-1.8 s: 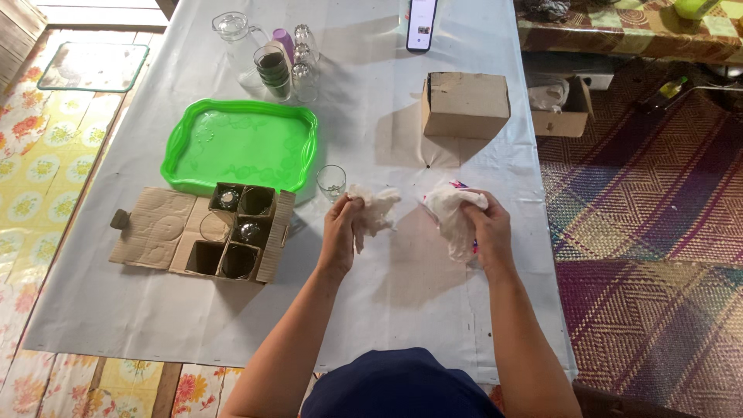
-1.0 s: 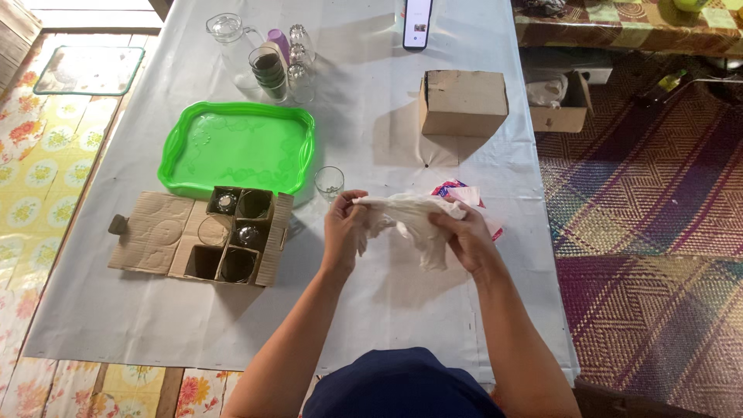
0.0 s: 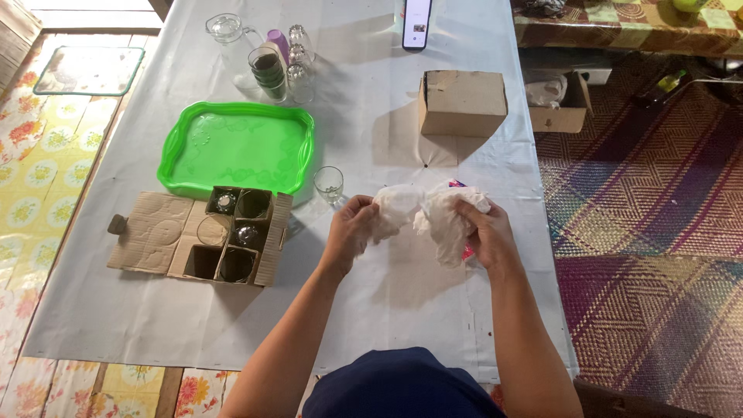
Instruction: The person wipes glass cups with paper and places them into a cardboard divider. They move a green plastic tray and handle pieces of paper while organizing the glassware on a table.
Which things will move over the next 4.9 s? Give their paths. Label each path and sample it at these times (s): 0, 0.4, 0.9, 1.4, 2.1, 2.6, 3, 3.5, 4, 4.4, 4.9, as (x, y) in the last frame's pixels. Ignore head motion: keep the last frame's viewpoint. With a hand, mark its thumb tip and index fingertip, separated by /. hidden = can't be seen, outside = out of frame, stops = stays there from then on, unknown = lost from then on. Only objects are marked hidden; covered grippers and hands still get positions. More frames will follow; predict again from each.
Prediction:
crumpled white tissue paper: (427, 217) (407, 221) (405, 222) (421, 221) (419, 226) (410, 236) (388, 230) (341, 189) (322, 178) (344, 179) (324, 202)
clear drinking glass: (330, 186) (330, 186) (330, 186) (330, 186) (330, 186) (330, 186) (330, 186) (330, 186) (330, 186) (333, 187) (323, 203)
left hand: (374, 204)/(381, 206) (386, 221)/(397, 204) (406, 222)/(403, 238) (386, 212)/(397, 226) (391, 232)/(387, 194) (393, 244)/(407, 188) (347, 234)/(356, 203) (273, 222)/(275, 206) (252, 209)/(258, 195) (256, 204)/(263, 194) (268, 209)/(272, 184)
right hand: (457, 203)/(456, 199) (434, 210)/(431, 204) (408, 225)/(418, 205) (461, 203)/(450, 197) (442, 213)/(440, 201) (408, 236)/(406, 223) (402, 223)/(407, 199) (352, 190)/(355, 165) (326, 184)/(317, 176) (323, 200)/(330, 190) (319, 216)/(325, 212)

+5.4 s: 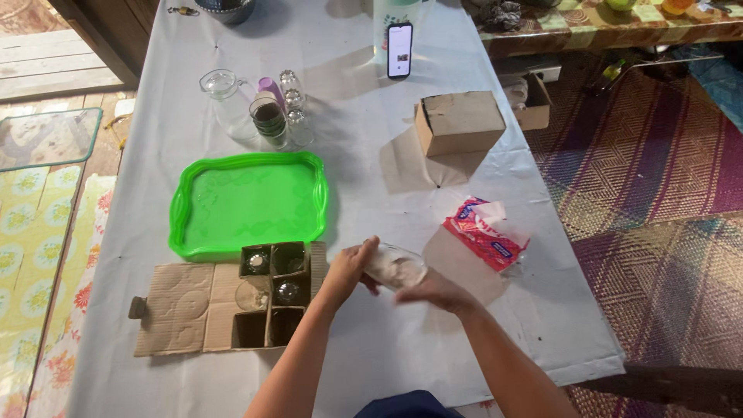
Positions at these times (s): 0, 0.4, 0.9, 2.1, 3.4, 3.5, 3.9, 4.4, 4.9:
crumpled white tissue paper: (396, 271) (450, 269) (490, 269) (467, 232) (486, 233) (498, 220) (477, 223) (488, 226) (487, 225)
clear drinking glass: (394, 267) (445, 260) (483, 260) (452, 250) (480, 252) (484, 241) (472, 240) (481, 242) (468, 241)
left hand: (376, 240)/(383, 260) (428, 269)/(424, 224) (465, 258)/(449, 220) (431, 243)/(445, 228) (488, 249)/(455, 224) (452, 239)/(448, 231) (480, 265)/(468, 229) (493, 265)/(479, 231) (485, 255)/(451, 225)
right hand: (396, 294)/(376, 269) (477, 271)/(433, 249) (511, 270)/(467, 242) (466, 264)/(463, 243) (486, 216)/(480, 222) (509, 203)/(501, 216) (484, 220)/(480, 221) (499, 208)/(482, 207) (497, 215)/(488, 212)

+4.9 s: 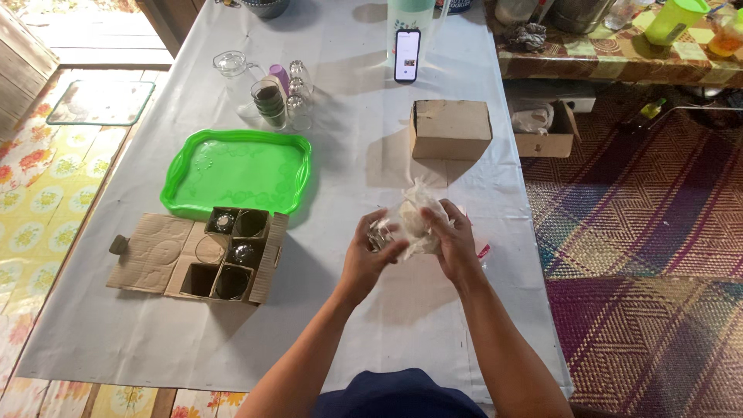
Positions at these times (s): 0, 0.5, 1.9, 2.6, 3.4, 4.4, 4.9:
crumpled white tissue paper: (419, 217) (417, 223) (398, 221) (403, 230) (395, 226) (407, 213) (400, 215)
left hand: (405, 243)/(387, 212) (402, 239)/(390, 212) (406, 252)/(391, 212) (414, 263)/(399, 228) (414, 262)/(393, 236) (380, 226)/(404, 226) (380, 222)/(407, 227)
right hand: (428, 209)/(424, 206) (425, 215)/(422, 206) (405, 227)/(402, 207) (411, 215)/(401, 201) (403, 216)/(393, 210) (414, 215)/(405, 193) (408, 229)/(405, 204)

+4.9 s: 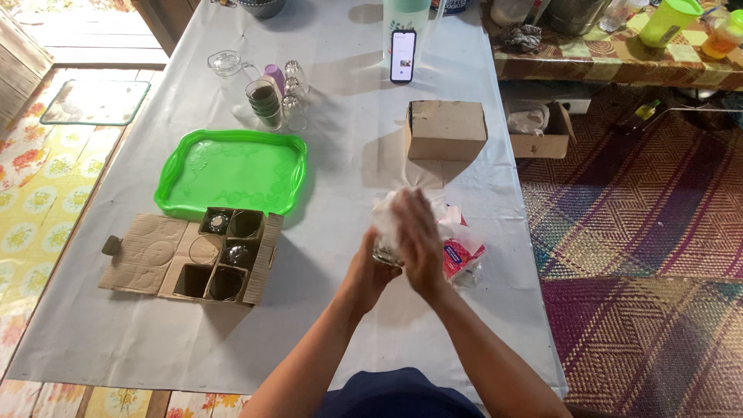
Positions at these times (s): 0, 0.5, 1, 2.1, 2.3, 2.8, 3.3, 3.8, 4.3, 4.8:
crumpled white tissue paper: (395, 216) (414, 229) (405, 237) (380, 229) (411, 223) (406, 224) (418, 223) (419, 233) (405, 260) (402, 233)
clear drinking glass: (390, 242) (400, 243) (404, 241) (377, 236) (387, 236) (388, 242) (382, 223) (373, 220) (396, 251) (381, 238)
left hand: (375, 223)/(403, 227) (378, 224)/(410, 225) (426, 263)/(396, 214) (405, 242)/(396, 230) (408, 256)/(385, 221) (410, 259)/(386, 223) (384, 234)/(367, 215) (346, 216)/(352, 210) (377, 233)/(384, 251) (351, 220)/(377, 217)
right hand: (403, 229)/(400, 204) (434, 199)/(426, 219) (422, 202)/(422, 221) (380, 237)/(377, 217) (400, 214)/(391, 208) (407, 210)/(401, 205) (432, 207)/(419, 201) (413, 228)/(419, 221) (406, 280)/(390, 261) (414, 219)/(392, 217)

